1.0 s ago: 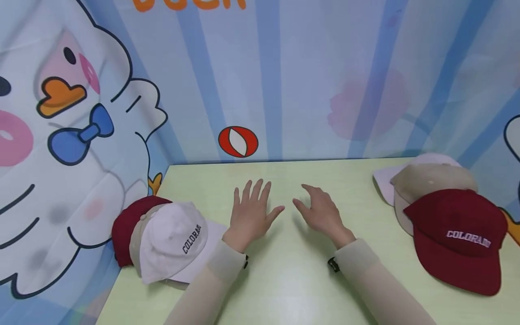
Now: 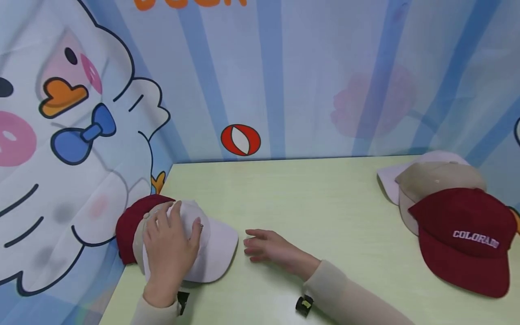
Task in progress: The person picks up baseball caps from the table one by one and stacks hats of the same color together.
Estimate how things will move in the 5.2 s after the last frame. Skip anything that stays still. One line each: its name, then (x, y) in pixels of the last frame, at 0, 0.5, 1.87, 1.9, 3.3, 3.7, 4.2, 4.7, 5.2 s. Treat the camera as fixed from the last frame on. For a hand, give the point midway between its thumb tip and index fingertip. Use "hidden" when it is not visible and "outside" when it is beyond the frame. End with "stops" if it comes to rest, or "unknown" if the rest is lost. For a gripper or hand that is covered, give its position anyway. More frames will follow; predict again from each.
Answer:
white Colorado cap: (190, 241) (189, 240) (206, 221) (208, 221) (273, 234) (278, 231) (283, 230) stops
left hand: (193, 209) (166, 219) (193, 192) (195, 191) (269, 196) (269, 190) (269, 184) stops
right hand: (246, 232) (238, 239) (248, 231) (249, 230) (280, 184) (289, 192) (293, 189) (294, 189) (292, 185)

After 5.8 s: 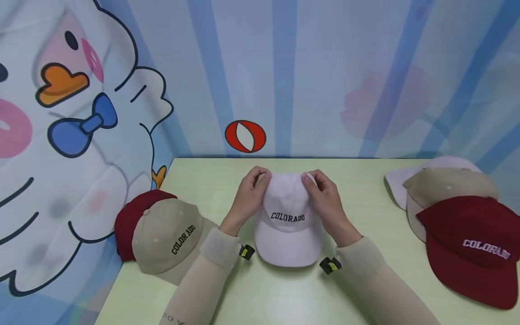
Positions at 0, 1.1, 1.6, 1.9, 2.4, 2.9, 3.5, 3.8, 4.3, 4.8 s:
white Colorado cap: (288, 218) (271, 197) (266, 190) (264, 186) (262, 186) (260, 185) stops
left hand: (269, 174) (253, 164) (248, 164) (252, 166) (254, 171) (251, 171) (251, 170) (253, 170) (249, 177) (232, 198)
right hand: (299, 176) (281, 161) (275, 155) (272, 152) (272, 154) (278, 161) (277, 171) (276, 175) (265, 190) (248, 211)

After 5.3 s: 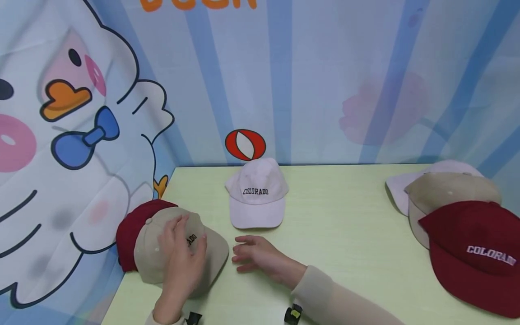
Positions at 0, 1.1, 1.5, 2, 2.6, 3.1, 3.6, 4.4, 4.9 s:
beige Colorado cap: (177, 249) (178, 251) (179, 253) (183, 250) (198, 241) (225, 243) (250, 248) (276, 250) (288, 247)
left hand: (201, 220) (150, 234) (148, 233) (155, 223) (175, 208) (206, 203) (236, 203) (255, 201) (267, 195)
right hand: (237, 239) (228, 249) (229, 251) (230, 249) (245, 231) (256, 206) (267, 194) (289, 198) (303, 195)

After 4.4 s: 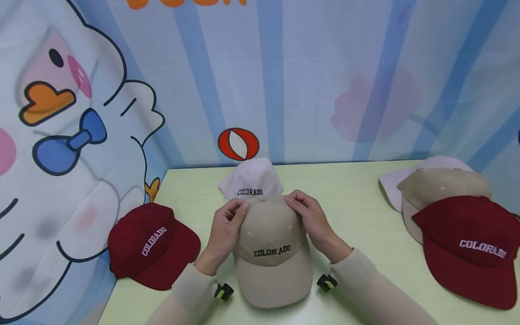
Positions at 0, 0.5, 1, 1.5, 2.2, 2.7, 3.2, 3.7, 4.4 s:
beige Colorado cap: (272, 251) (284, 247) (294, 240) (311, 228) (326, 209) (328, 202) (331, 194) stops
left hand: (250, 202) (261, 195) (267, 193) (283, 190) (298, 176) stops
right hand: (284, 198) (298, 195) (312, 189) (329, 180) (342, 166) (343, 161) (346, 157) (343, 158) (350, 155)

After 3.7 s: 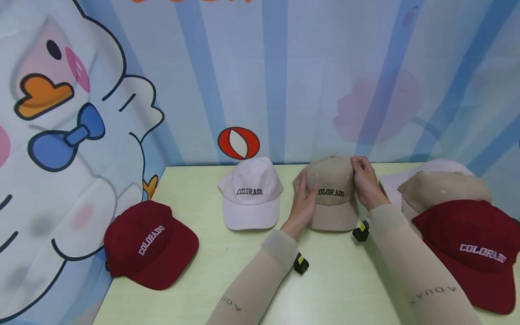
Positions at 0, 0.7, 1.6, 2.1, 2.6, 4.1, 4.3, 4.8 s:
dark red Colorado cap: (150, 244) (150, 244) (150, 244) (150, 244) (150, 244) (158, 246) (160, 246) (167, 241)
left hand: (305, 176) (302, 176) (264, 205) (224, 218) (174, 220) (130, 224) (129, 224) (136, 218)
right hand: (344, 159) (351, 156) (300, 184) (252, 214) (221, 231) (210, 244) (211, 244) (216, 240)

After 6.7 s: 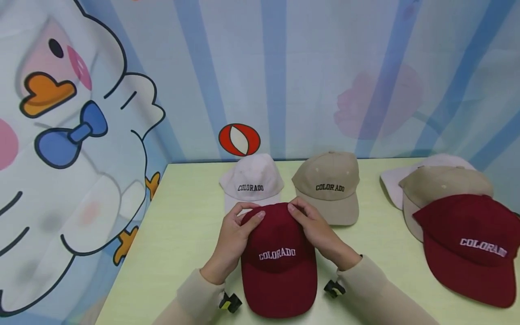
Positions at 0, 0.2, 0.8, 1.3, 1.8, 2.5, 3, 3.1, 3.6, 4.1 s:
dark red Colorado cap: (277, 258) (283, 258) (291, 255) (291, 253) stops
left hand: (261, 205) (268, 205) (278, 206) (276, 204) (279, 201) (328, 213) (368, 229) (377, 233) (404, 249) (414, 252)
right hand: (286, 206) (292, 207) (301, 208) (301, 204) (306, 200) (344, 209) (397, 214) (410, 213) (488, 206) (501, 201)

